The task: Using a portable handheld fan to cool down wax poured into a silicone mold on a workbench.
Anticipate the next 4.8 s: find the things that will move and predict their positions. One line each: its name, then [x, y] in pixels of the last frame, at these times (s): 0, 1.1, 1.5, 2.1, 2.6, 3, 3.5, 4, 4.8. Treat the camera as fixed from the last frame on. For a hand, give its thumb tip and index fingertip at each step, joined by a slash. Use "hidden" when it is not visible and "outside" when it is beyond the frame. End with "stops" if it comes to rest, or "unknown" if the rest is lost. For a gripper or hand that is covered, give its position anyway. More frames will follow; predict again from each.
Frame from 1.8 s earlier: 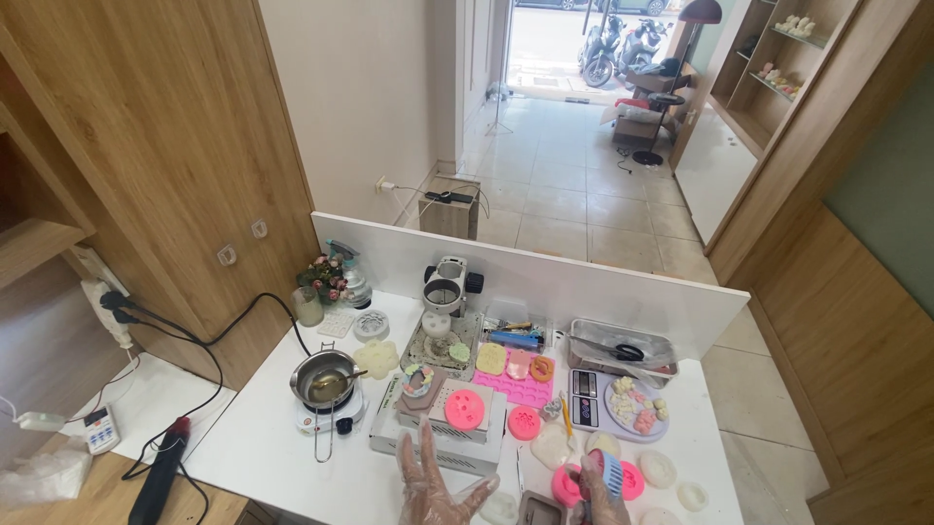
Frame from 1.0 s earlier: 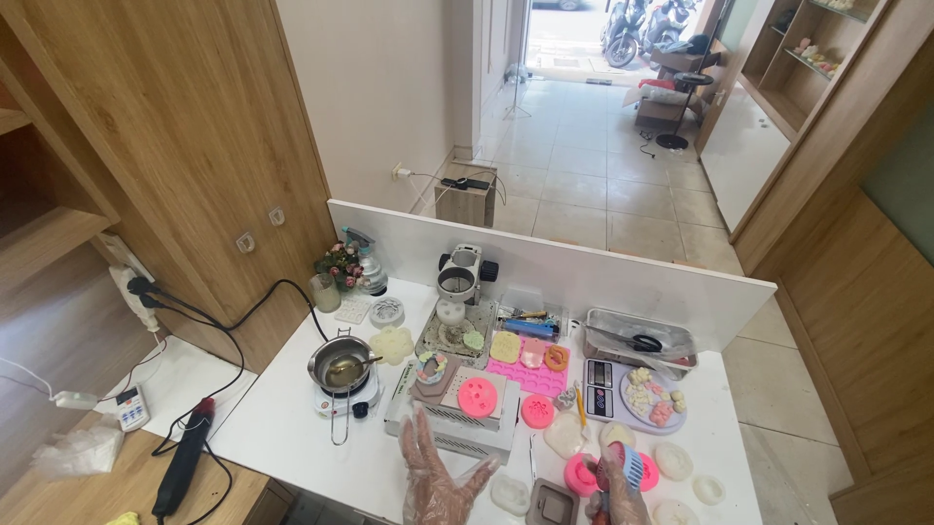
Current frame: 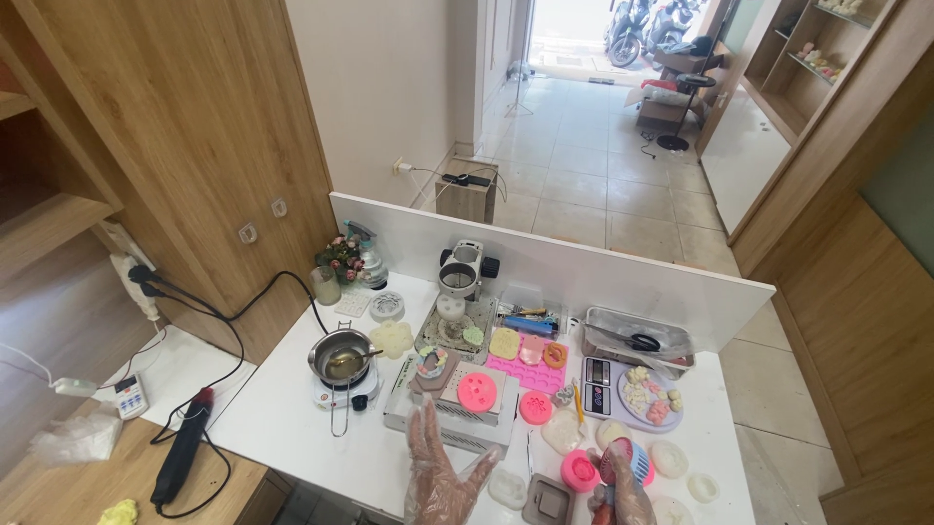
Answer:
blue and red handheld fan: [629, 461] [634, 454] [560, 442] [663, 496] [577, 443] [577, 440] [597, 438] [586, 441] [516, 373]
left hand: [497, 457]/[422, 398] [501, 463]/[426, 395] [506, 470]/[432, 401] [504, 461]/[436, 407] [468, 445]/[392, 410] [505, 448]/[433, 405] [501, 444]/[429, 401] [505, 451]/[431, 410] [493, 474]/[468, 448]
right hand: [616, 447]/[605, 449] [621, 444]/[605, 447] [552, 439]/[535, 444] [630, 485]/[617, 495] [553, 434]/[544, 444] [565, 436]/[550, 438] [587, 432]/[561, 425] [561, 449]/[563, 461] [516, 391]/[531, 354]

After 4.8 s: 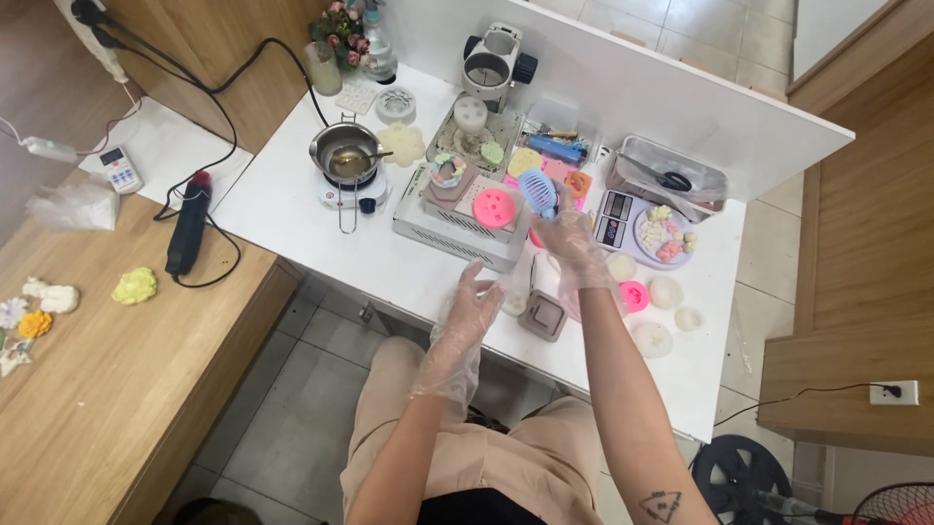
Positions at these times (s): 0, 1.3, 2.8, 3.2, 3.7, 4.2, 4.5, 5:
blue and red handheld fan: [539, 194] [672, 246] [740, 309] [741, 301] [717, 295] [720, 298] stops
round pink multi-cavity silicone mold: [493, 207] [541, 207] [610, 266] [603, 277] [584, 284] stops
left hand: [501, 289]/[476, 264] [538, 210]/[533, 209] [596, 276]/[569, 224] [604, 273]/[582, 244] [606, 270]/[575, 251] [604, 272]/[576, 255] stops
right hand: [536, 213]/[559, 176] [640, 234]/[618, 234] [661, 288]/[683, 269] [659, 277]/[687, 259] [641, 274]/[682, 250] [646, 273]/[676, 258] [651, 272]/[664, 272] [647, 276]/[664, 273]

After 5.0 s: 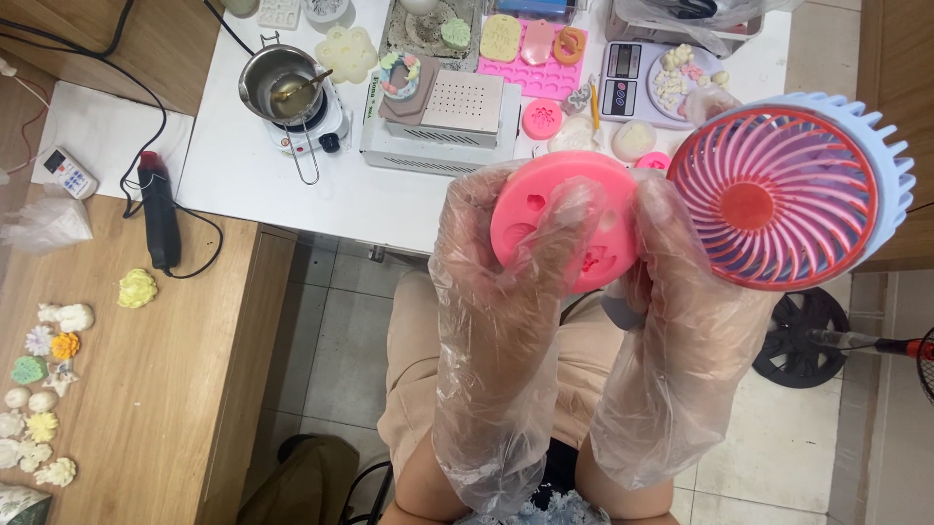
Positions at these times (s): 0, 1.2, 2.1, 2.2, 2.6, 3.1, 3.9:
blue and red handheld fan: [775, 201] [771, 195] [777, 193] [776, 192] [765, 183] [757, 173] [752, 178]
right hand: [651, 185]/[679, 172] [648, 181]/[708, 133] [658, 181]/[709, 137] [657, 185]/[692, 162] [654, 177]/[701, 134] [653, 178]/[691, 132] [650, 186]/[692, 129]

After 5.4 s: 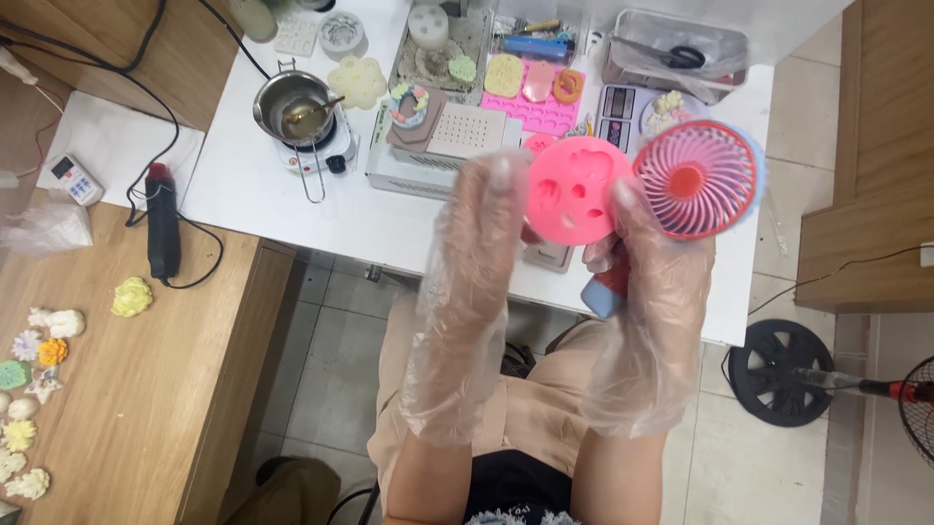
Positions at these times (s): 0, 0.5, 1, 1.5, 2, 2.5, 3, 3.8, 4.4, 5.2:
blue and red handheld fan: [696, 182] [686, 191] [709, 211] [738, 213] [576, 215] [564, 213] [556, 232] [558, 239] [588, 234] [583, 237]
round pink multi-cavity silicone mold: [576, 190] [563, 179] [583, 198] [537, 185] [514, 190] [506, 194] [505, 203] [504, 208] [535, 200] [534, 196]
left hand: [506, 167]/[532, 168] [498, 182]/[534, 184] [516, 182]/[559, 204] [473, 179]/[515, 204] [471, 186]/[505, 216] [471, 191]/[502, 221] [488, 205]/[505, 227] [502, 215]/[516, 232] [542, 215]/[538, 229] [536, 213]/[533, 229]
right hand: [622, 185]/[624, 186] [611, 201]/[617, 203] [608, 212]/[632, 212] [707, 259]/[699, 156] [624, 269]/[593, 144] [601, 263]/[577, 142] [555, 283]/[583, 153] [535, 279]/[581, 167] [563, 266]/[610, 173] [556, 263]/[601, 175]

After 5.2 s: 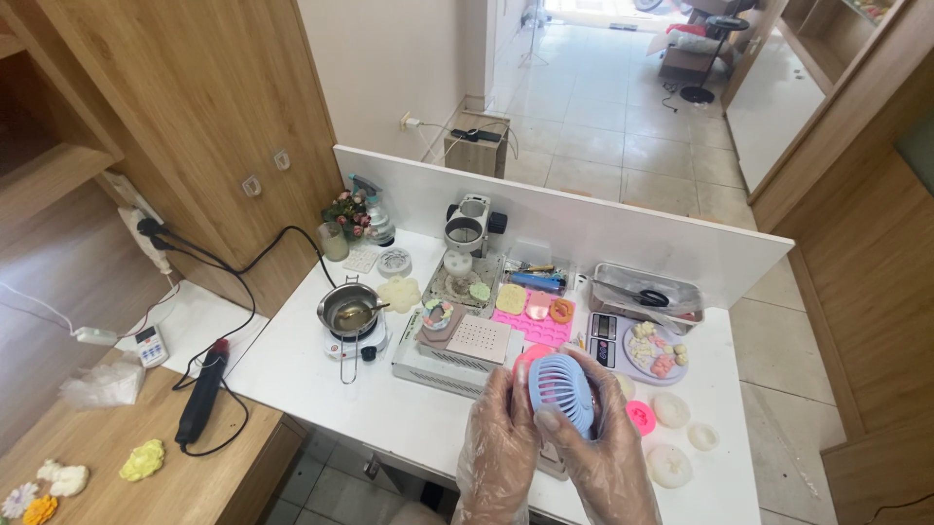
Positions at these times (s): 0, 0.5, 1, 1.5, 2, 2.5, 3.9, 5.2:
blue and red handheld fan: [560, 395] [562, 392] [565, 400] [585, 392] [580, 393] [600, 399] [799, 471] [634, 382]
round pink multi-cavity silicone mold: [527, 366] [525, 366] [531, 372] [539, 381] [530, 374] [562, 388] [536, 384] [517, 378]
left hand: [528, 376]/[527, 391] [529, 370]/[533, 384] [528, 369]/[527, 386] [529, 371]/[529, 384] [518, 363]/[519, 379] [554, 377]/[546, 390] [526, 374]/[518, 392] [503, 363]/[499, 377]
right hand: [541, 410]/[571, 355] [543, 407]/[571, 352] [549, 414]/[578, 358] [570, 406]/[598, 354] [562, 409]/[589, 355] [581, 415]/[615, 361] [859, 480]/[789, 436] [607, 404]/[644, 355]

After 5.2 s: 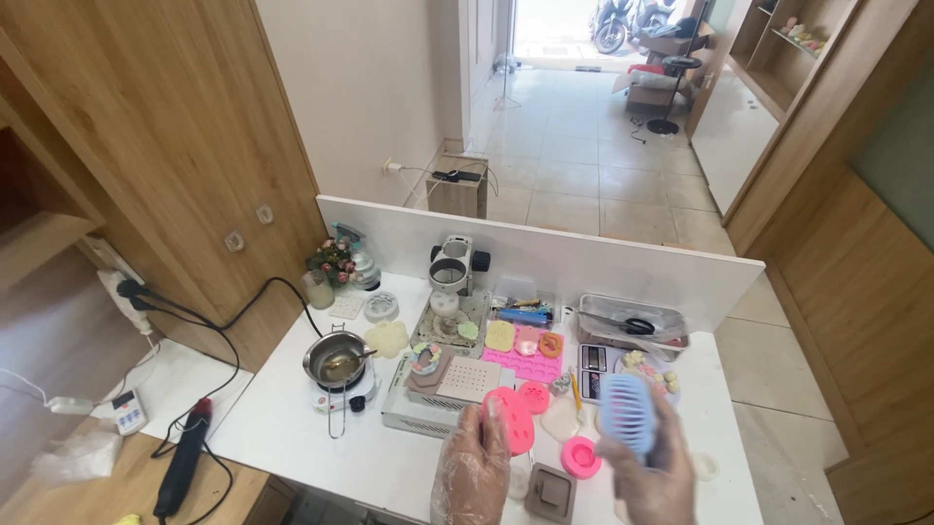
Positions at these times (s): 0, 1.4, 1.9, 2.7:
blue and red handheld fan: [628, 416] [624, 466] [630, 446] [660, 451]
round pink multi-cavity silicone mold: [511, 420] [564, 437] [564, 442] [543, 435]
left hand: [496, 406]/[493, 420] [548, 428]/[544, 426] [547, 428]/[544, 429] [530, 424]/[523, 432]
right hand: [603, 441]/[635, 386] [622, 503]/[622, 427] [619, 478]/[634, 415] [658, 485]/[662, 422]

